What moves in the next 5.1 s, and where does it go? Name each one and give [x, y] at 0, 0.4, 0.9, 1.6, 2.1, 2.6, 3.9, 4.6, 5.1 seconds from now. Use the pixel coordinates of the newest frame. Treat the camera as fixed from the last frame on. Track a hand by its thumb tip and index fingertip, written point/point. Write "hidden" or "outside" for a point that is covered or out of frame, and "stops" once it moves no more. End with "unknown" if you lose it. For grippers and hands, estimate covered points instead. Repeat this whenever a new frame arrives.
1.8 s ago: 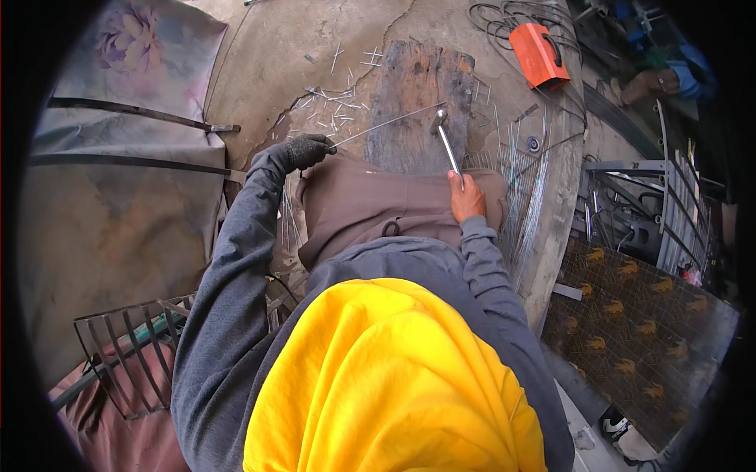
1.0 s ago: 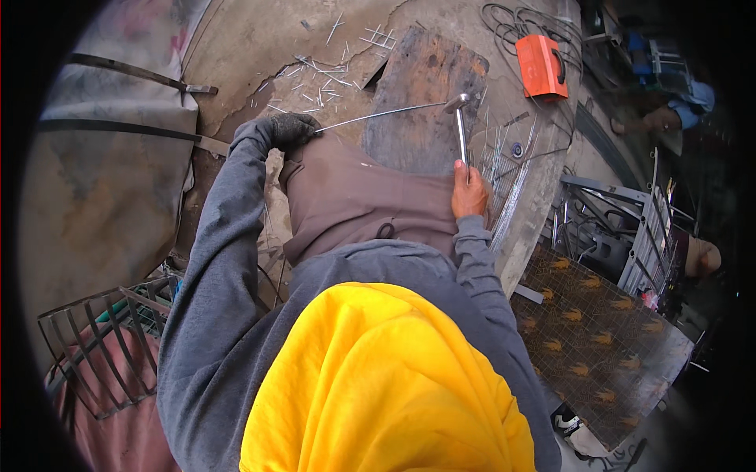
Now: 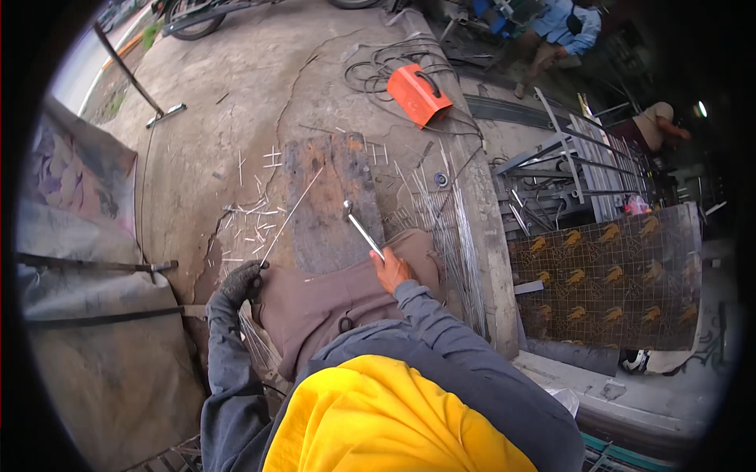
metal hammer with silver handle: [365, 234] [357, 232] [355, 233] [361, 231] [365, 230] [361, 229] [379, 245] [372, 237] [368, 235]
thin curved metal rod: [289, 215] [262, 121] [313, 215] [285, 205] [315, 228] [317, 221] [347, 222] [346, 228] [295, 213]
left hand: [259, 268]/[266, 265] [284, 215]/[289, 204] [300, 190]/[304, 188] [206, 229]/[206, 195] [253, 271]/[256, 266] [269, 255]/[273, 251] [354, 263]/[351, 252] [352, 239]/[348, 226] [235, 233]/[233, 231]

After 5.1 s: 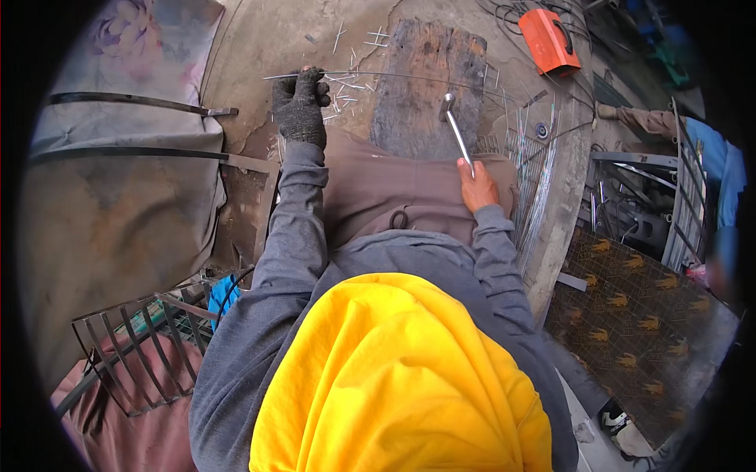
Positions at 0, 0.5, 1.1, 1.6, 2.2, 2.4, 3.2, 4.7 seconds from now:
metal hammer with silver handle: [459, 137] [463, 155] [443, 123] [447, 141] [450, 142] [445, 139] [457, 142] [461, 144]
thin curved metal rod: [393, 74] [398, 105] [414, 106] [405, 104] [416, 104] [408, 104] [401, 105] [339, 76]
left hand: [316, 73]/[314, 71] [340, 107]/[342, 108] [341, 107]/[342, 107] [326, 106]/[333, 105] [330, 105]/[338, 105] [331, 110]/[338, 108] [343, 108]/[348, 108] [326, 96]/[324, 84]
right hand: [462, 161]/[470, 173] [469, 180]/[476, 192] [448, 148]/[454, 159] [454, 172]/[458, 180] [452, 169]/[455, 177] [451, 167]/[455, 177] [464, 169]/[468, 180] [464, 173]/[470, 185]

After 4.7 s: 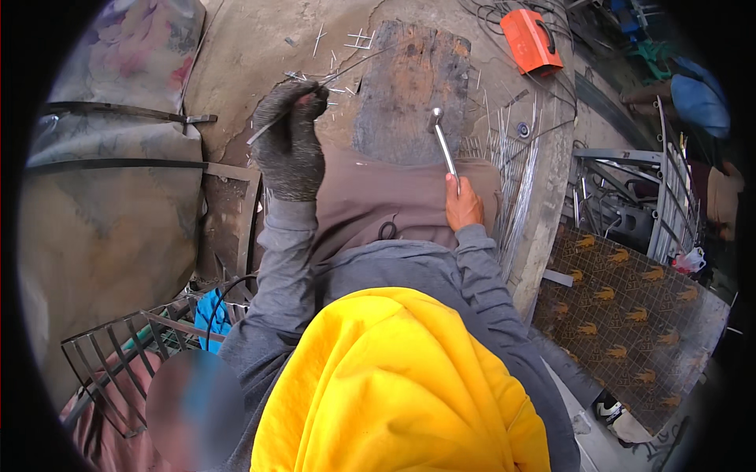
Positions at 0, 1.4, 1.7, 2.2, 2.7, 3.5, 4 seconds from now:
metal hammer with silver handle: [445, 149] [445, 148] [446, 149] [436, 129] [452, 129] [458, 121] [448, 115]
thin curved metal rod: [325, 81] [348, 72] [353, 110] [358, 116] [354, 116] [340, 121] [359, 111]
left hand: [311, 103]/[310, 90] [262, 77]/[263, 77] [271, 130]/[278, 129] [277, 129]/[281, 129] [271, 132]/[272, 130] [258, 145]/[260, 144] [281, 124]/[286, 122]
right hand: [450, 178]/[455, 189] [448, 173]/[453, 183] [451, 175]/[455, 184] [442, 150]/[450, 163] [453, 153]/[459, 164] [456, 145]/[462, 159] [448, 144]/[451, 155]

